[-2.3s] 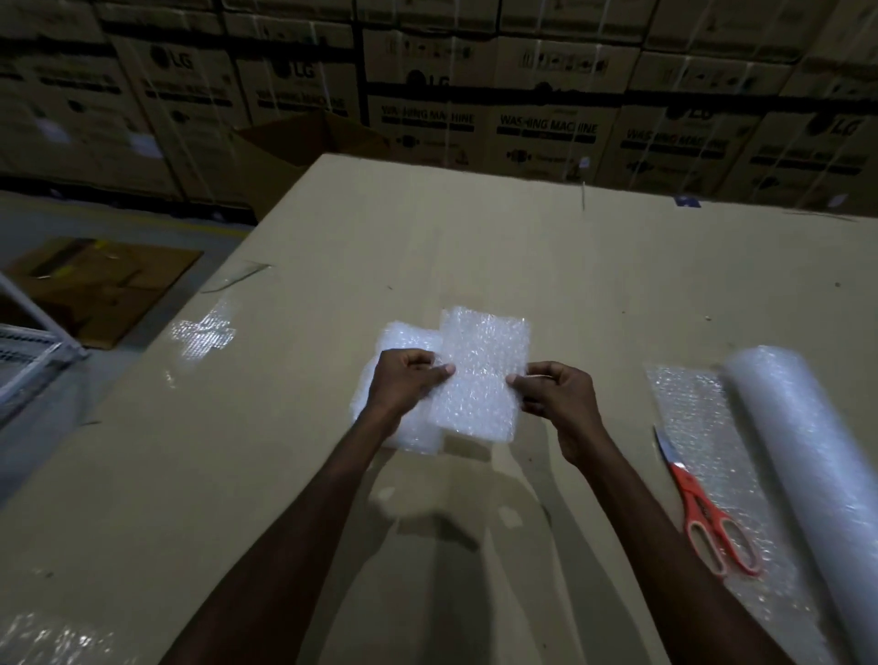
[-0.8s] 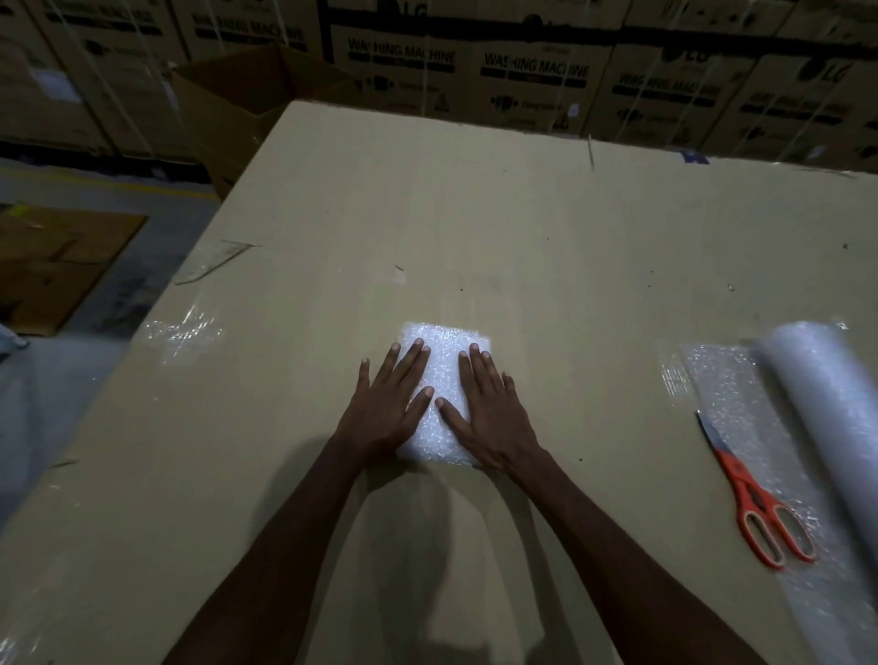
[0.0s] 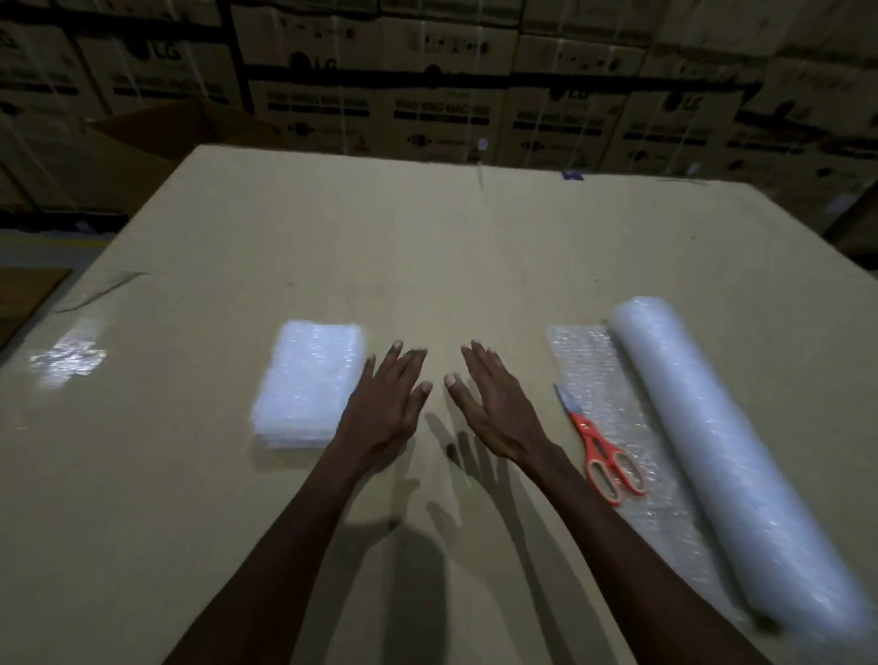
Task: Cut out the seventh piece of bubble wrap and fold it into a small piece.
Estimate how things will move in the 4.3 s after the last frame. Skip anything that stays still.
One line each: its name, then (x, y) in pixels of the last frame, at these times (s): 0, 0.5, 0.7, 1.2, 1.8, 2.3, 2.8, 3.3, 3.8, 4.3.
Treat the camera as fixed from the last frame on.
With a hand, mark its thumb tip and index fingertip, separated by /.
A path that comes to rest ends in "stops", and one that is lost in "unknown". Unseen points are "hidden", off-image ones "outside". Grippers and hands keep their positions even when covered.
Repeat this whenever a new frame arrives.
bubble wrap roll: (727, 446) (727, 446) (730, 437) (694, 436) (695, 432) (753, 430) (731, 430) (729, 438) stops
orange-handled scissors: (594, 441) (594, 441) (595, 434) (536, 422) (478, 419) (477, 425) (477, 425) (477, 425) (478, 430) (503, 419)
left hand: (425, 380)/(421, 352) (653, 458)/(617, 429) (672, 484)/(624, 432) (607, 481)/(571, 425) (553, 479)/(520, 428) (582, 475)/(538, 421) (582, 474)/(539, 419) (546, 460)/(515, 415) (442, 464)/(429, 432) (452, 467)/(444, 433)
right hand: (450, 376)/(465, 343) (672, 445)/(661, 432) (687, 484)/(687, 450) (673, 465)/(656, 417) (670, 491)/(684, 453) (711, 470)/(732, 420) (696, 473)/(689, 457) (649, 484)/(658, 432) (479, 462)/(497, 460) (513, 423)/(510, 434)

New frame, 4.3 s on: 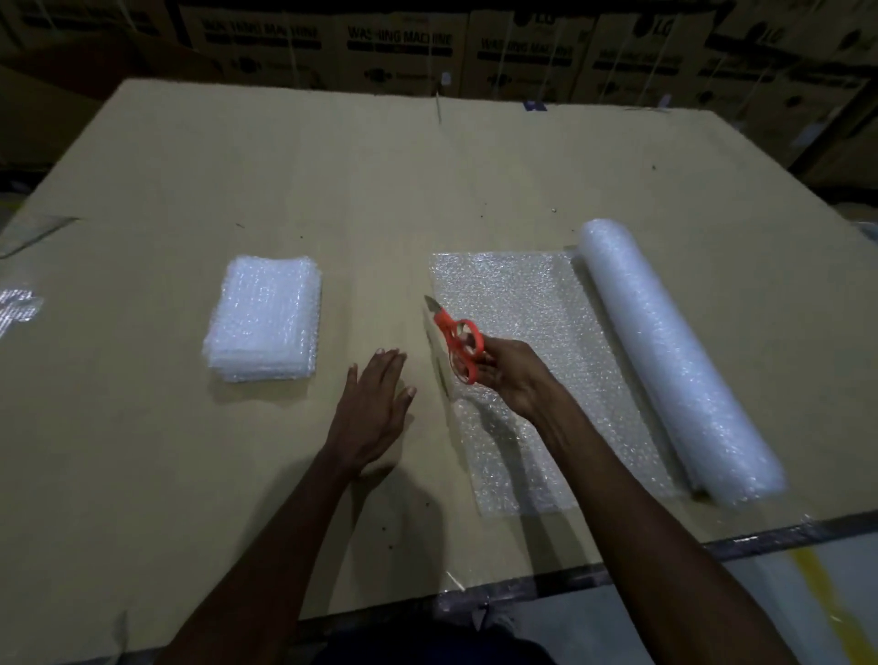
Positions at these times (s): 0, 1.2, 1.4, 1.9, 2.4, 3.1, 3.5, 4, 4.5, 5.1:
orange-handled scissors: (456, 340) (666, 595) (679, 617) (658, 588) (656, 580) (649, 576) (648, 567) (641, 547) (626, 522) (624, 513)
left hand: (407, 387)/(402, 359) (556, 465)/(515, 406) (555, 458)/(515, 403) stops
right hand: (462, 341)/(460, 351) (678, 596)/(641, 613) (696, 629)/(653, 642) (665, 594)/(637, 617) (653, 592)/(649, 617) (644, 588)/(641, 611) (642, 578)/(637, 607) (631, 554)/(638, 585) (615, 525)/(626, 562) (606, 516)/(634, 559)

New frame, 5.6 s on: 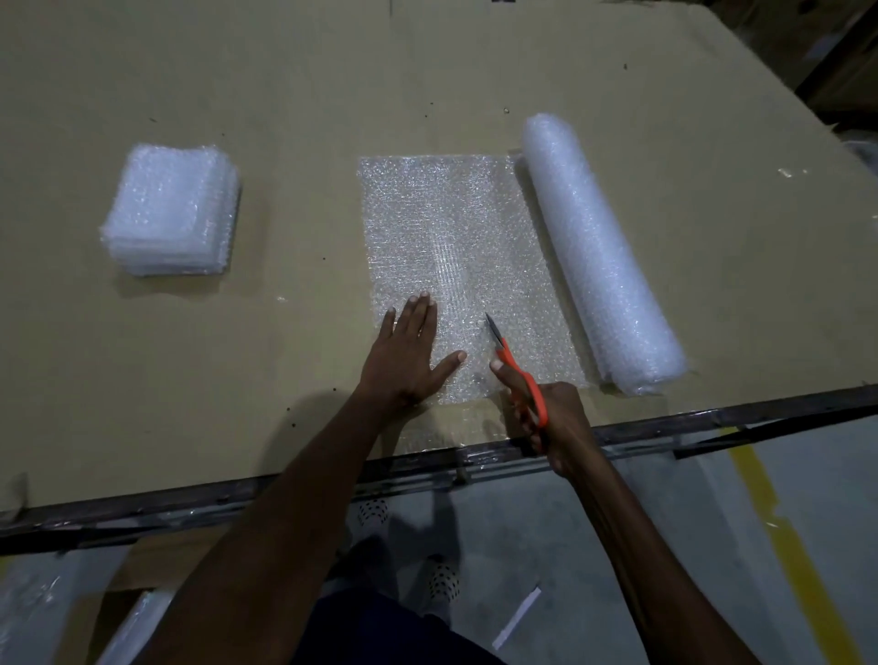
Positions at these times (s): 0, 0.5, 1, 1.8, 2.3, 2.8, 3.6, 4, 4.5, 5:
orange-handled scissors: (513, 367) (506, 356) (507, 350) (504, 343) (506, 344) (501, 336) (492, 315) (490, 312) (490, 305) (481, 286)
left hand: (459, 352)/(429, 303) (458, 355)/(428, 305) (453, 313)/(429, 273) (447, 301)/(423, 260) (446, 301)/(423, 259) (446, 300)/(423, 260) (444, 302)/(421, 262) (449, 275)/(427, 235) (447, 269)/(425, 227) (447, 271)/(424, 226)
right hand: (492, 366)/(515, 408) (485, 358)/(518, 396) (485, 354)/(512, 390) (483, 348)/(509, 378) (487, 345)/(519, 385) (480, 339)/(503, 373) (472, 318)/(488, 348) (468, 312)/(485, 348) (470, 304)/(485, 343) (462, 283)/(474, 322)

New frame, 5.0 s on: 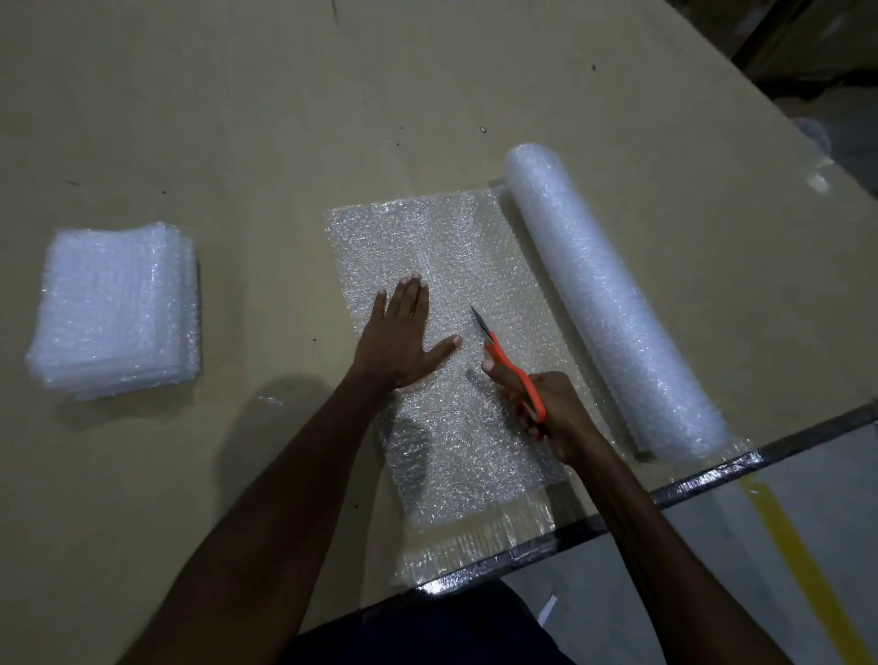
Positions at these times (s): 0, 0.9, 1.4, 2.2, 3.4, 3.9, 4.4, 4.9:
orange-handled scissors: (505, 362) (498, 344) (492, 327) (479, 302) (461, 271) (461, 265) (450, 245) (446, 240)
left hand: (456, 337)/(421, 284) (457, 339)/(420, 285) (434, 294)/(399, 249) (434, 298)/(398, 249) (432, 303)/(393, 258) (424, 268)/(394, 226) stops
right hand: (486, 365)/(499, 400) (478, 350)/(494, 381) (474, 333)/(490, 367) (462, 311)/(486, 343) (441, 281)/(466, 311) (445, 274)/(465, 304) (434, 258)/(453, 288) (431, 252)/(451, 280)

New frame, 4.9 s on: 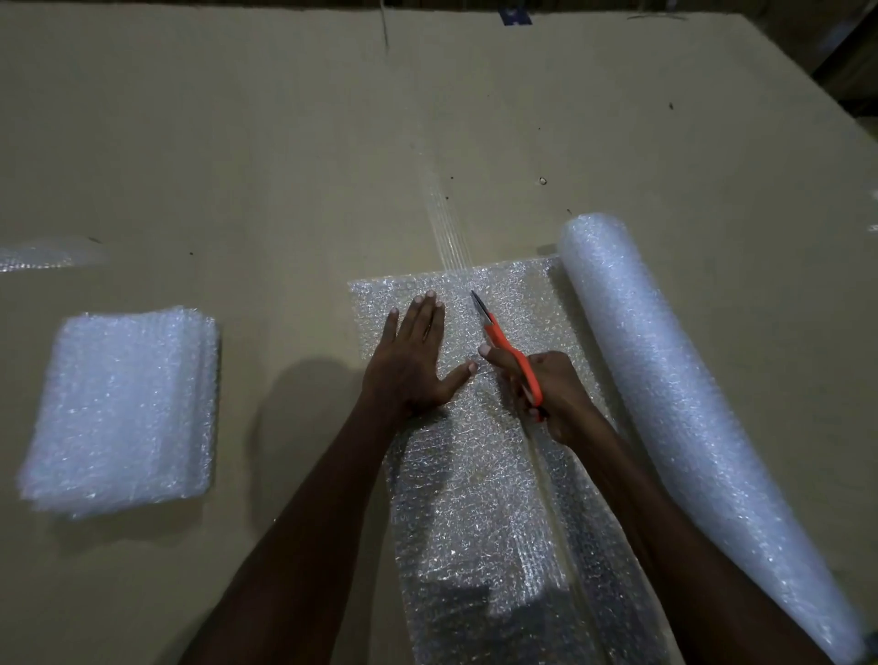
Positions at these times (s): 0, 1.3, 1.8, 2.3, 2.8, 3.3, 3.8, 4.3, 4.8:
orange-handled scissors: (505, 346) (489, 313) (494, 324) (541, 403) (535, 416) (539, 430) stops
cut bubble wrap sheet: hidden hidden (459, 481) (456, 526) (443, 515) (423, 501) (414, 480) (375, 478) (380, 505)
left hand: (471, 363)/(436, 307) (471, 361)/(436, 305) (465, 376)/(430, 319) (438, 390)/(408, 326) (479, 569)/(444, 509) (440, 558)/(416, 503) (402, 574)/(384, 511) (352, 581)/(325, 495) outside/(372, 650)
right hand: (484, 351)/(506, 386) (468, 319)/(491, 350) (467, 336)/(494, 367) (541, 425)/(560, 465) (542, 453)/(546, 448) (465, 565)/(463, 515) (415, 588)/(435, 514) (379, 577)/(402, 488) outside/(446, 646)

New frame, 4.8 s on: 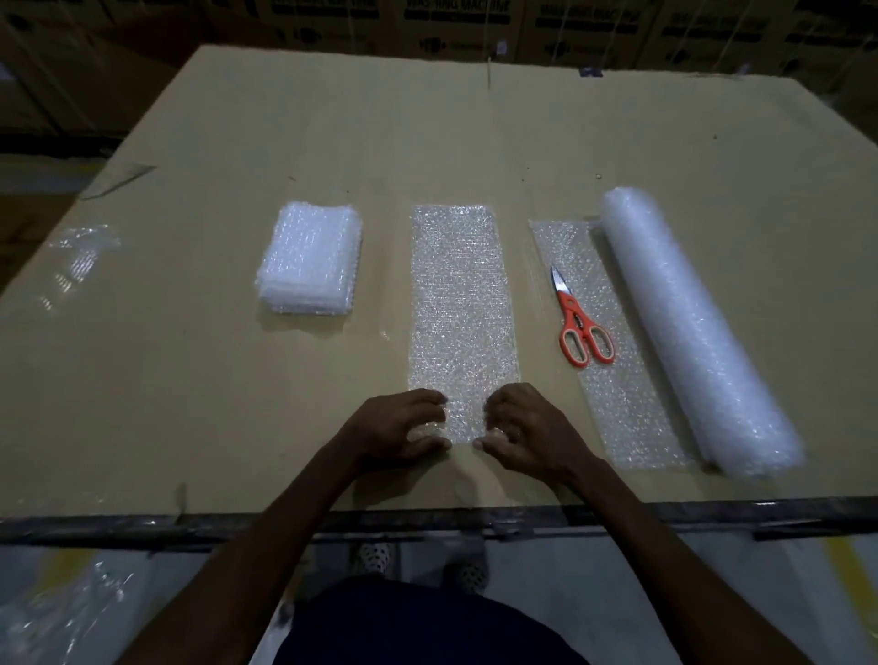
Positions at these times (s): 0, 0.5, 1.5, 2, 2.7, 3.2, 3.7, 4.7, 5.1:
cut bubble wrap sheet: (462, 315) (466, 317) (454, 263) (457, 269) (452, 260) (450, 249) (453, 252) stops
left hand: (447, 440)/(442, 417) (448, 393)/(443, 385) (414, 214)/(413, 212) (413, 211)/(409, 207) (439, 249)/(430, 231) (441, 260)/(435, 245) (441, 303)/(440, 294) (420, 224)/(419, 218) (421, 230)/(417, 220)
right hand: (476, 436)/(491, 425) (492, 399)/(494, 389) (490, 220)/(488, 218) (489, 217)/(492, 212) (452, 245)/(463, 220) (473, 260)/(481, 246) (475, 305)/(477, 295) (489, 223)/(495, 217) (483, 224)/(490, 219)

